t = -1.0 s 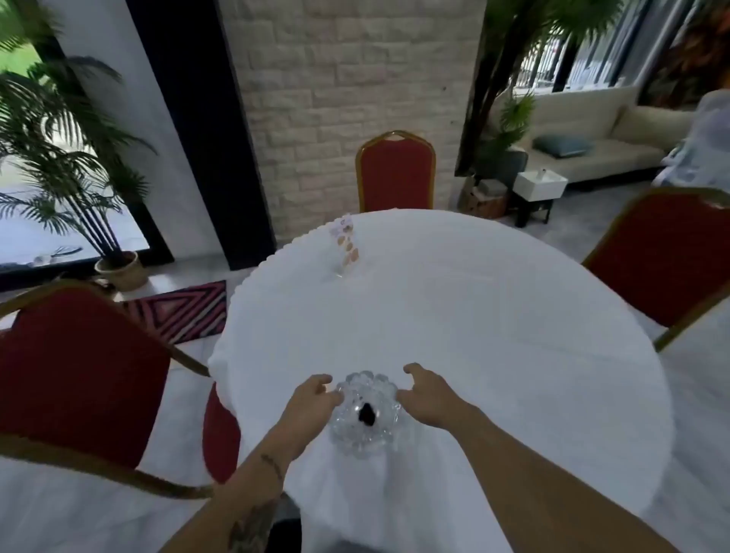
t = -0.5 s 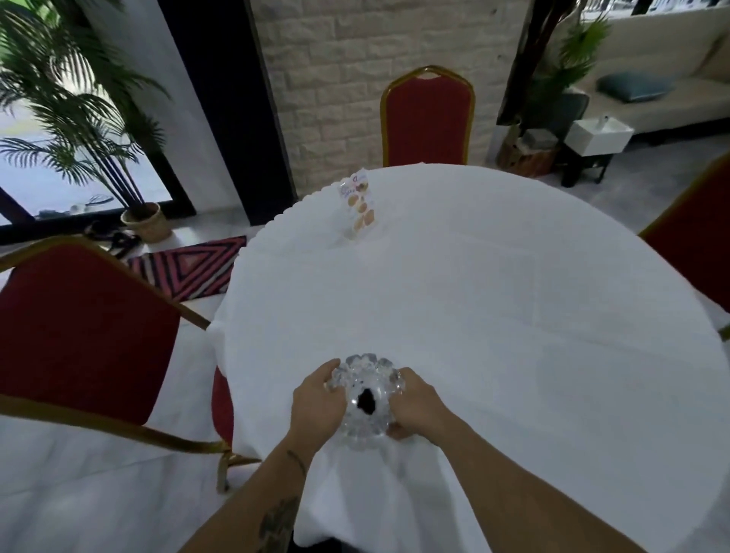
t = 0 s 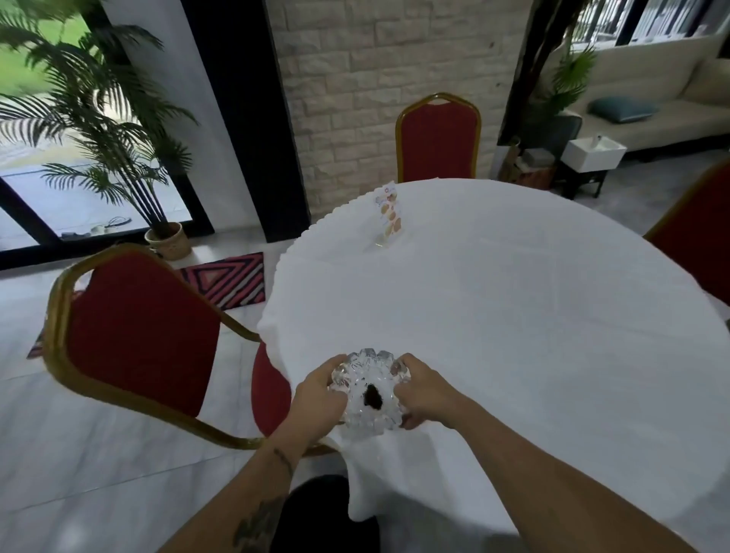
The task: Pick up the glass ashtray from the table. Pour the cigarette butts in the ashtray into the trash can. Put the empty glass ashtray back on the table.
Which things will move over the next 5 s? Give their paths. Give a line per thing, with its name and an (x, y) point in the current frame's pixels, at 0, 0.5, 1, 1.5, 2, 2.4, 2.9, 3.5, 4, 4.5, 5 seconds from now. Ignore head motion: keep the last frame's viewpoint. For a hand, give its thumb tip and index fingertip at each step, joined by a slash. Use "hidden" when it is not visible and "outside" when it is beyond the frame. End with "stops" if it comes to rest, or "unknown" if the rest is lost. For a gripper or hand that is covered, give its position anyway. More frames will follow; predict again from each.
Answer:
clear glass ashtray: (371, 391) (234, 522) outside (305, 523) (310, 518) (313, 532) (310, 547) (310, 545) (311, 539) (315, 528) (298, 522)
left hand: (339, 397)/(358, 362) (206, 509)/(239, 469) (217, 549)/(240, 509) (289, 531)/(293, 505) (296, 519)/(298, 509) (297, 542)/(302, 526) (293, 551)/(304, 536) (296, 546)/(306, 531) (295, 545)/(308, 526) (298, 530)/(304, 514) (278, 524)/(288, 516)
right hand: (409, 391)/(393, 376) (254, 522)/(256, 507) outside/(276, 530) (328, 519)/(329, 493) (333, 516)/(329, 495) (333, 537)/(325, 521) (328, 546)/(325, 528) (321, 548)/(320, 515) (324, 539)/(321, 507) (332, 518)/(330, 514) (317, 511)/(316, 493)

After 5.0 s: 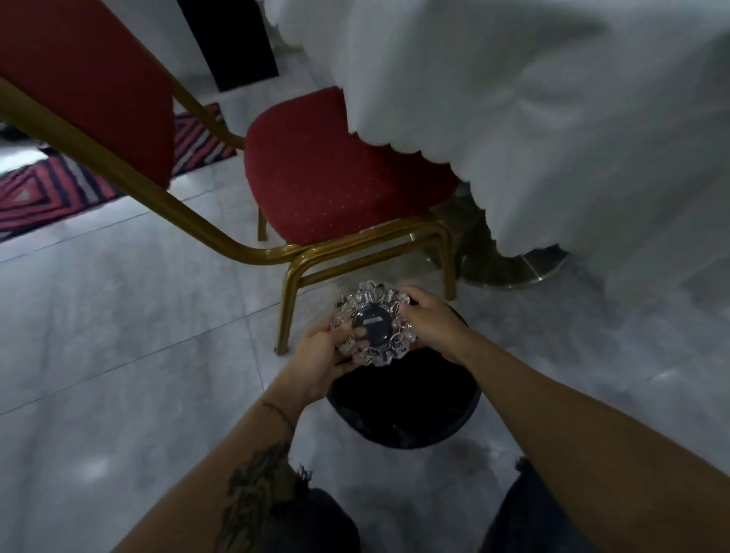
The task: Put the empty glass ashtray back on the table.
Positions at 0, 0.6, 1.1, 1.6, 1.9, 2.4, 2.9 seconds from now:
clear glass ashtray: (374, 324) (245, 124) outside outside outside outside outside
left hand: (346, 332)/(356, 323) (163, 119)/(191, 68) unknown
right hand: (400, 305)/(389, 290) (343, 111)/(292, 77) outside outside outside outside outside

